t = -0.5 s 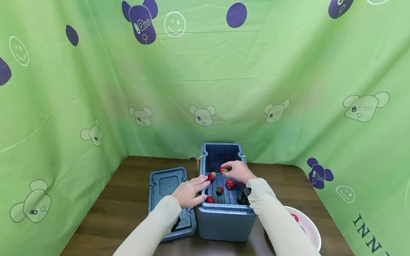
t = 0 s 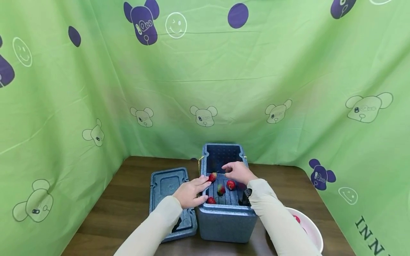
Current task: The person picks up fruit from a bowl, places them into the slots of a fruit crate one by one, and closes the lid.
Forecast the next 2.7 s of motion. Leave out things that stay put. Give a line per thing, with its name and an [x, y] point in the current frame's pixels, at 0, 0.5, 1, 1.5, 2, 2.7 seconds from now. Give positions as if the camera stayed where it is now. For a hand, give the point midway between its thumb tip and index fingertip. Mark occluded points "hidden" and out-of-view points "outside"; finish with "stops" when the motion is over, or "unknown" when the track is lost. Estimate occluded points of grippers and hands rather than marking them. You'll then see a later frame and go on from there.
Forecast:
red strawberry: [222, 190] [221, 202] stops
right hand: [234, 173] [235, 170] [244, 162] [270, 170] [288, 197] unknown

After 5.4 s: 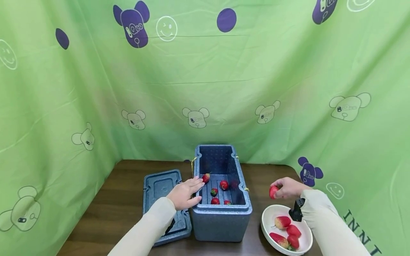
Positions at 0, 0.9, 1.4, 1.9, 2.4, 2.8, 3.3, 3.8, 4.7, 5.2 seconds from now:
bright red strawberry: [274, 192] [254, 170] [238, 167] [223, 169] [217, 174] [214, 181] [213, 184] [213, 186] [217, 197] [217, 197]
right hand: [285, 193] [263, 170] [248, 168] [233, 171] [226, 176] [225, 182] [222, 186] [223, 189] [222, 183] [224, 171]

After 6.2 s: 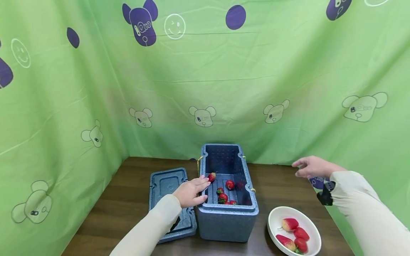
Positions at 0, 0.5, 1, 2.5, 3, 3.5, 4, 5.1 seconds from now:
red and yellow strawberry: [290, 225] [290, 225] [290, 225] [281, 224] [277, 223] [277, 221] [280, 218] [275, 172]
right hand: [304, 171] [312, 192] [304, 208] [290, 227] [284, 226] [284, 228] [286, 221] [285, 172]

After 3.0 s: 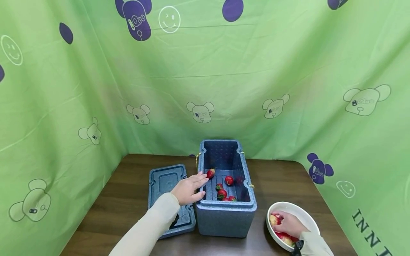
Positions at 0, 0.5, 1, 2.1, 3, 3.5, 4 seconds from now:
red and yellow strawberry: [276, 220] [276, 218] [279, 214] [273, 168] [243, 160] [224, 160] [216, 168]
right hand: [283, 222] [283, 224] [285, 217] [284, 168] [251, 160] [233, 161] [225, 169]

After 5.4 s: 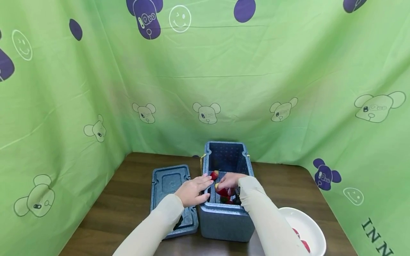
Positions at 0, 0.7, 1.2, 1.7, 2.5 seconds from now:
red and yellow strawberry: [222, 190] [216, 201] stops
right hand: [229, 191] [230, 179] [255, 172] [311, 187] [319, 222]

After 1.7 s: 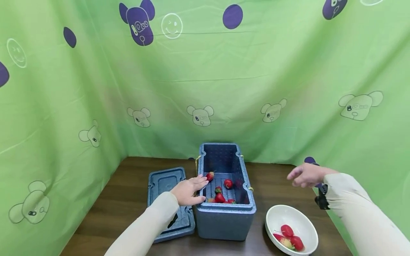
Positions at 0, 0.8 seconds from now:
right hand: [302, 183] [310, 216]

